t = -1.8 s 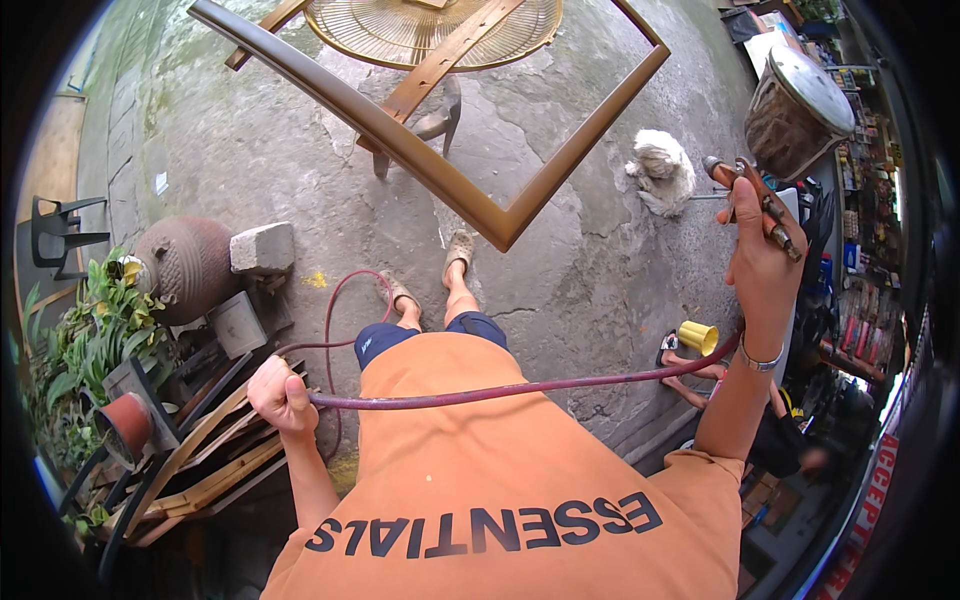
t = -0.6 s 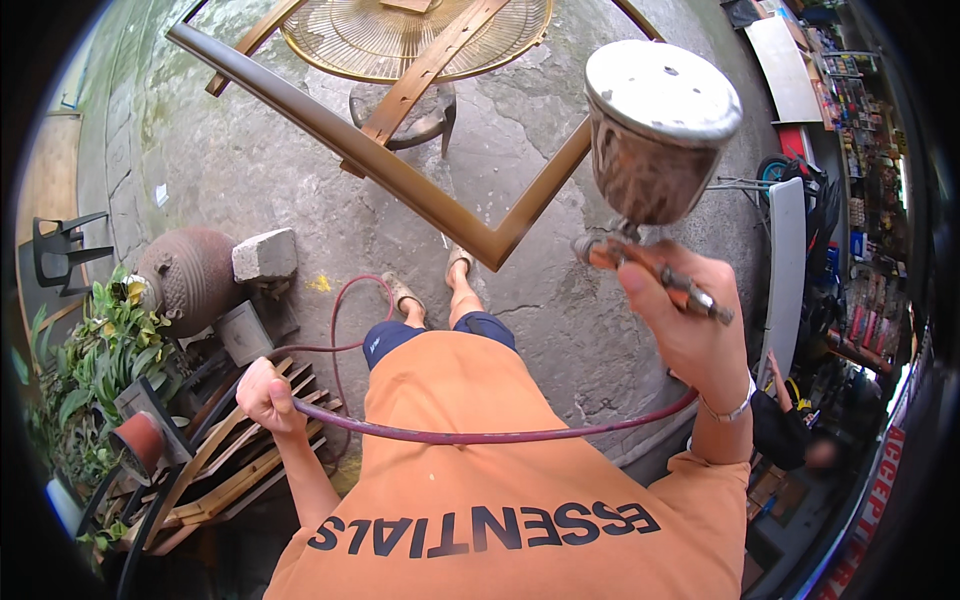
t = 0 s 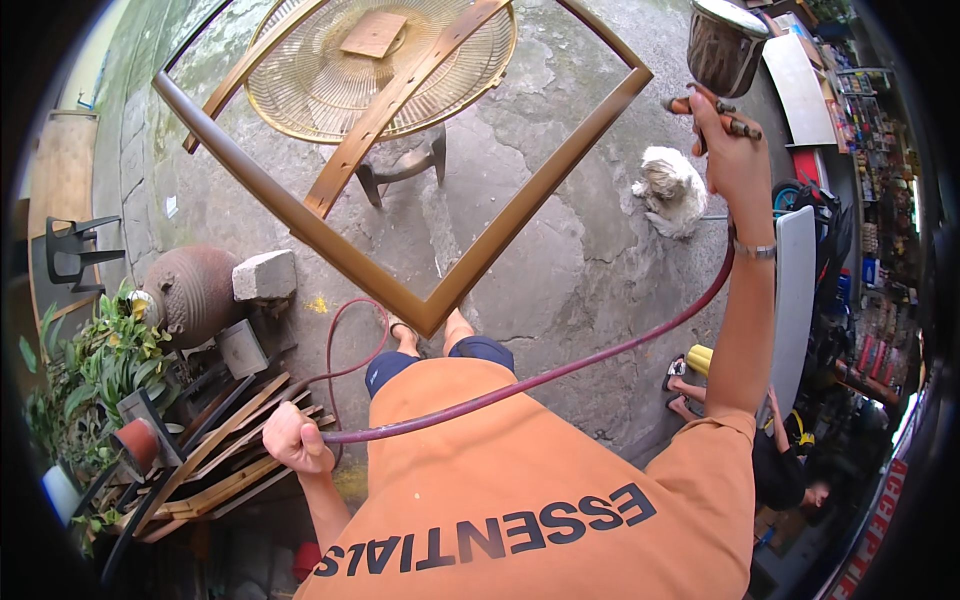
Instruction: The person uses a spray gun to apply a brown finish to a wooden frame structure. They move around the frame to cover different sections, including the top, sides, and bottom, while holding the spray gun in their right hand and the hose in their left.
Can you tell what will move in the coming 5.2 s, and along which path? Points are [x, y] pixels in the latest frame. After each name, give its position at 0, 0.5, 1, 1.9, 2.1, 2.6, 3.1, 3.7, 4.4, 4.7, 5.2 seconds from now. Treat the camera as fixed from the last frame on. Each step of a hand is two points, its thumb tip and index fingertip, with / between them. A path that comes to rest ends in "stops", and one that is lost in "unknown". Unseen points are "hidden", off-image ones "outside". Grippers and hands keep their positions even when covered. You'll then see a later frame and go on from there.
metal spray gun with paint cup: [723, 72] [793, 102] [723, 293] [746, 197] [771, 155] [846, 72] hidden outside outside outside outside
red air hose: [540, 379] [588, 321] [467, 495] [533, 425] [556, 384] [373, 360] [82, 258] [58, 209] [65, 140] [53, 168] [68, 134]
left hand: [311, 422]/[308, 435] [352, 421]/[348, 435] [243, 440]/[257, 449] [312, 482]/[296, 480] [383, 489]/[345, 478] [209, 397]/[190, 404] [48, 322]/[58, 335] unknown
right hand: [696, 97]/[681, 109] [765, 103]/[751, 105] [669, 344]/[657, 330] [715, 210]/[695, 197] [746, 154]/[727, 146] [823, 74]/[794, 57] outside [202, 13]/[214, 19] outside [194, 17]/[207, 19] outside

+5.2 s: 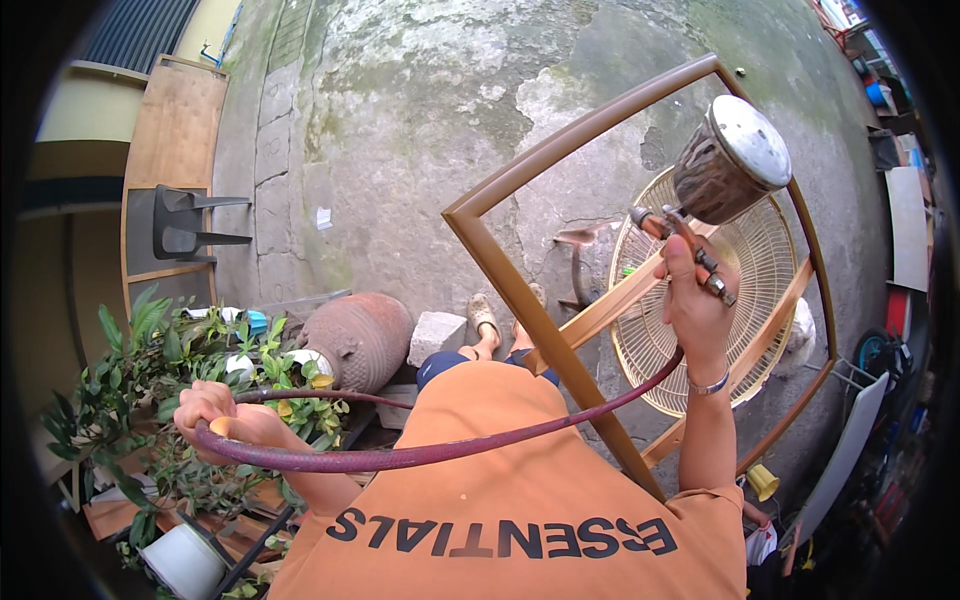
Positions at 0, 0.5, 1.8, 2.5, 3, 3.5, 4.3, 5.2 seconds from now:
metal spray gun with paint cup: [715, 186] [801, 146] [842, 124] [731, 229] [770, 168] [552, 222] [546, 169] [725, 46]
red air hose: [442, 451] [554, 357] [580, 301] [423, 449] [379, 417] [321, 470] [314, 440] [457, 366]
left hand: [209, 428]/[218, 415] [261, 405]/[268, 410] [398, 410]/[339, 396] [226, 354]/[245, 356] [239, 376]/[247, 367] [218, 361]/[233, 371] [216, 361]/[230, 358] [277, 388]/[269, 370]
right hand: [671, 239]/[659, 225] [766, 159]/[753, 153] [809, 115]/[798, 113] [679, 301]/[667, 278] [706, 236]/[705, 216] [497, 337]/[523, 307] [502, 288]/[521, 266] [705, 84]/[697, 96]

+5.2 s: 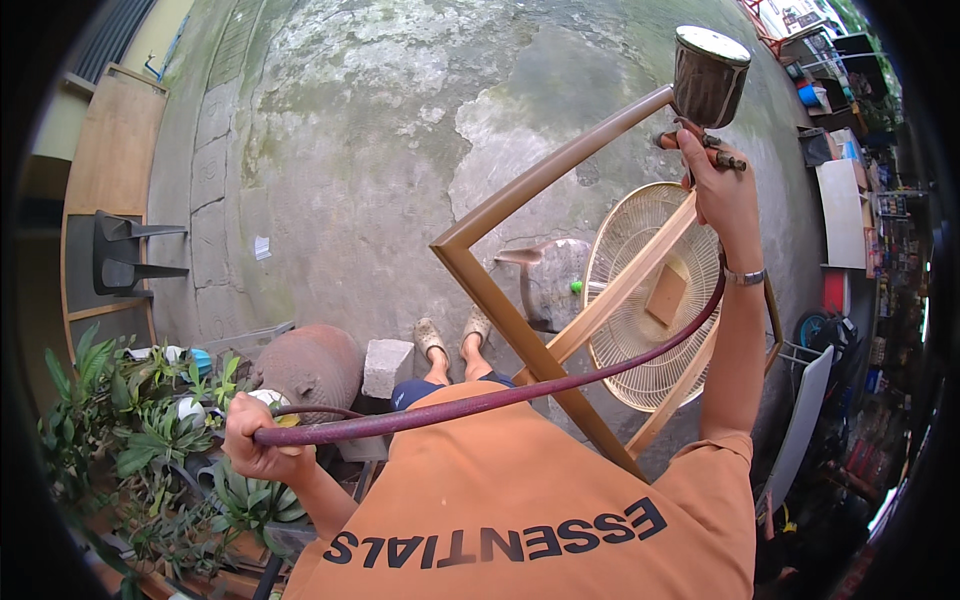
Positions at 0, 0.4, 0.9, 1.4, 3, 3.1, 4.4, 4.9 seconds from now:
metal spray gun with paint cup: [705, 99] [761, 95] [771, 143] [690, 283] [743, 540] [742, 542] [763, 515] [779, 516]
red air hose: [502, 397] [589, 338] [610, 350] [507, 499] [651, 568] [650, 567] [672, 562] [640, 540]
brown rectangular wooden frame: [630, 277] [630, 277] [630, 277] [630, 277] [659, 306] [659, 308] [625, 327] [625, 327]
round fan-grille turntable with wooden slats: [663, 295] [663, 295] [663, 295] [663, 295] [668, 300] [669, 302] [654, 327] [654, 327]
left hand: [301, 447]/[269, 425] [442, 451]/[363, 435] [354, 466]/[345, 453] [336, 395]/[338, 422] [560, 432]/[554, 417] [567, 435]/[560, 420] [658, 458]/[655, 451] [573, 511]/[557, 516]
right hand: [685, 132]/[673, 139] [737, 104]/[725, 111] [749, 148]/[732, 149] [655, 354]/[640, 332] [716, 561]/[710, 537] [718, 560]/[711, 536] [742, 535]/[731, 514] [758, 520]/[759, 503]

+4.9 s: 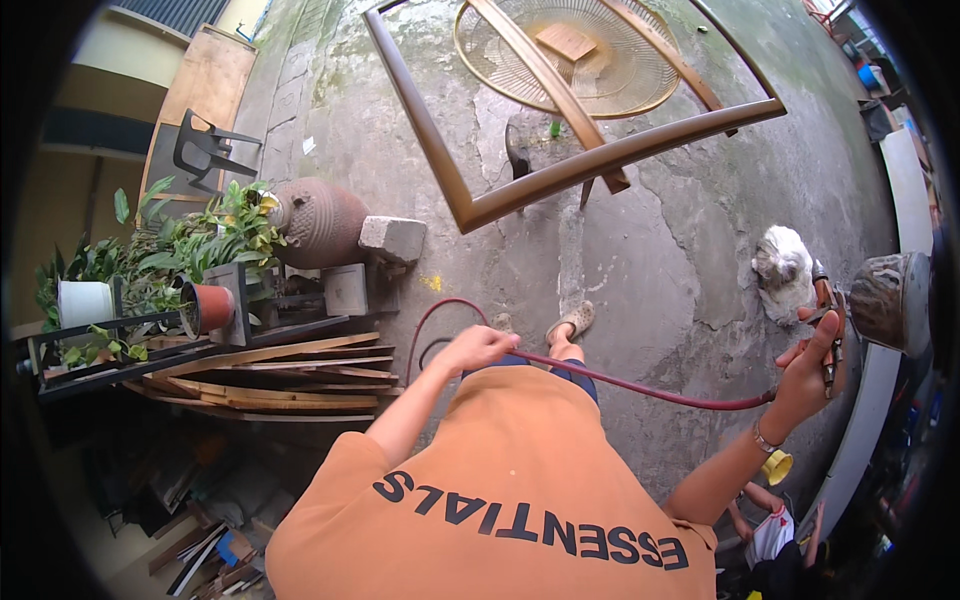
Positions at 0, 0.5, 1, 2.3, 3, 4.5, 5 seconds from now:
metal spray gun with paint cup: [870, 307] [684, 327] [576, 319] [736, 238] [819, 180] [866, 150] [843, 171]
red air hose: [600, 376] [454, 412] [421, 419] [520, 376] [681, 289] [754, 236] [699, 284]
left hand: [517, 339]/[500, 355] [362, 316]/[354, 340] [340, 313]/[337, 338] [387, 293]/[372, 317] [499, 276]/[473, 298] [611, 286]/[575, 281] [548, 309]/[507, 297]
right hand: [828, 310]/[822, 294] [614, 364]/[617, 351] [507, 375]/[520, 356] [684, 271]/[676, 267] [797, 190]/[783, 190] [848, 152]/[839, 156] [820, 188]/[807, 195]

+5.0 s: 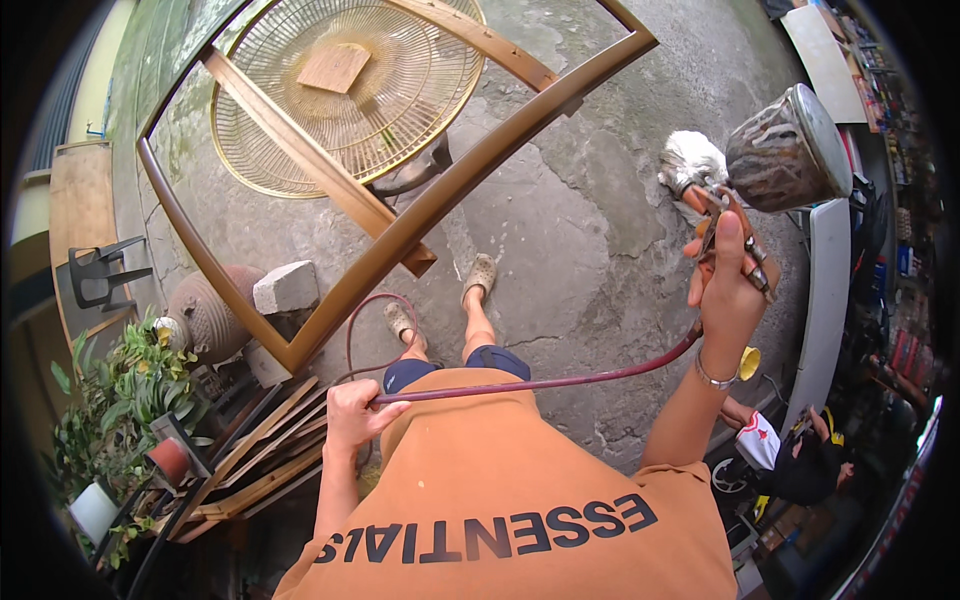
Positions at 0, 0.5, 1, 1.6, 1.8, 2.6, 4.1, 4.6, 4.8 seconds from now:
metal spray gun with paint cup: [768, 168] [627, 340] [444, 472] [439, 484] [493, 525] [504, 413] [775, 64] [729, 143] [661, 233]
red air hose: [540, 384] [421, 462] [356, 493] [345, 496] [343, 493] [371, 489] [591, 316] [495, 415] [434, 452]
left hand: [409, 404]/[367, 408] [361, 438]/[322, 435] [326, 457]/[294, 450] [320, 461]/[291, 451] [317, 458]/[288, 450] [336, 457]/[303, 448] [452, 378]/[414, 378] [406, 419]/[371, 412] [379, 436]/[345, 426]
right hand: [725, 210]/[704, 206] [552, 402]/[557, 364] [392, 508]/[419, 486] [395, 496]/[412, 480] [435, 505]/[458, 474] [440, 456]/[466, 432] [752, 90]/[737, 96] [680, 221]/[671, 213] [584, 333]/[596, 307]

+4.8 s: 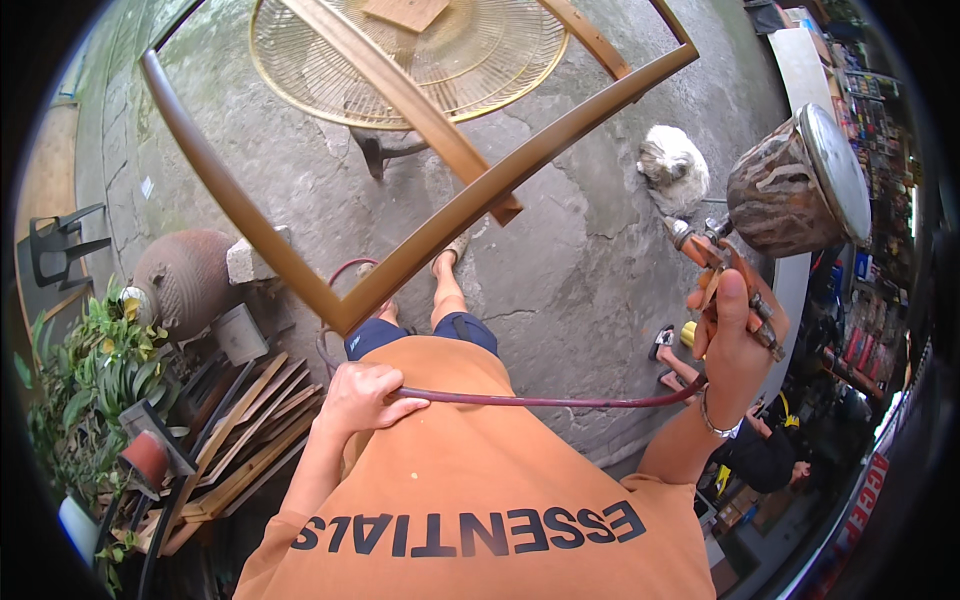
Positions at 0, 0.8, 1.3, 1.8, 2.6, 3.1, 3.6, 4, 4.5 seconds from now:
metal spray gun with paint cup: [773, 207] [533, 402] [636, 345] [480, 315] [769, 98] [812, 75] [813, 139] [714, 283] [560, 416]
red air hose: [540, 402] [385, 479] [378, 482] [370, 476] [570, 380] [678, 266] [633, 331] [490, 440] [409, 475]
left hand: [425, 403]/[384, 396] [341, 440]/[307, 424] [329, 435]/[296, 419] [326, 434]/[292, 419] [437, 400]/[394, 396] [517, 344]/[482, 347] [470, 366]/[433, 365] [392, 416]/[353, 409] [341, 440]/[304, 434]
right hand: [728, 267]/[709, 255] [452, 492]/[485, 455] [527, 418]/[548, 386] [419, 419]/[439, 398] [737, 126]/[721, 129] [792, 79]/[777, 81] [792, 160]/[769, 153] [656, 362]/[645, 336] [500, 486]/[508, 459]

